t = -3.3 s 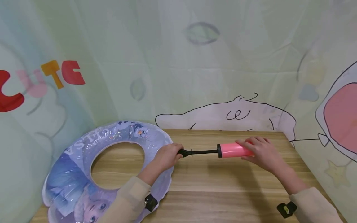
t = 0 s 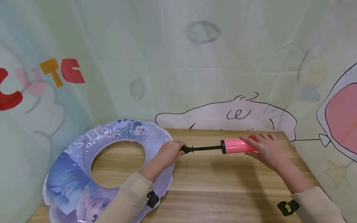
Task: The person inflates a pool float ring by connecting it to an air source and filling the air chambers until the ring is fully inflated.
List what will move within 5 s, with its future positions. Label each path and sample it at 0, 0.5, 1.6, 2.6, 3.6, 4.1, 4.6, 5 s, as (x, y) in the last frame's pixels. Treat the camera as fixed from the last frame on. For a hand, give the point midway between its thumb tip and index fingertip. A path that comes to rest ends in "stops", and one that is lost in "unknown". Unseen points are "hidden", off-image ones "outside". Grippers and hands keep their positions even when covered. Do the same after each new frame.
blue and purple inflatable swim ring: (84, 172) (84, 173) (84, 173) (84, 175) (91, 174) (91, 173) (99, 172) (99, 172)
pink hand pump with black nozzle: (229, 146) (213, 147) (207, 148) (207, 148) (215, 143) (247, 153) (255, 164) (255, 164)
left hand: (178, 149) (178, 149) (178, 150) (172, 146) (166, 154) (165, 152) (175, 153) (175, 153)
right hand: (236, 146) (215, 146) (196, 148) (185, 149) (193, 145) (225, 145) (232, 153) (228, 149)

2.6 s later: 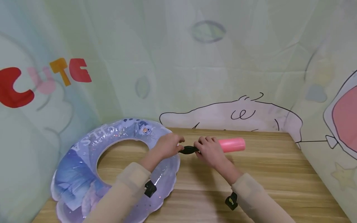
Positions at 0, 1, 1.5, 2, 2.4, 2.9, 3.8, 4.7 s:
blue and purple inflatable swim ring: (91, 172) (98, 171) (98, 170) (105, 169) (105, 169) (111, 169) stops
pink hand pump with black nozzle: (212, 147) (221, 142) (253, 152) (261, 165) stops
left hand: (177, 145) (171, 153) (170, 151) (180, 152) (180, 152) (185, 151) (184, 155) (182, 155)
right hand: (190, 148) (198, 144) (229, 145) (237, 154) (233, 150) (194, 154) (187, 151) (183, 153)

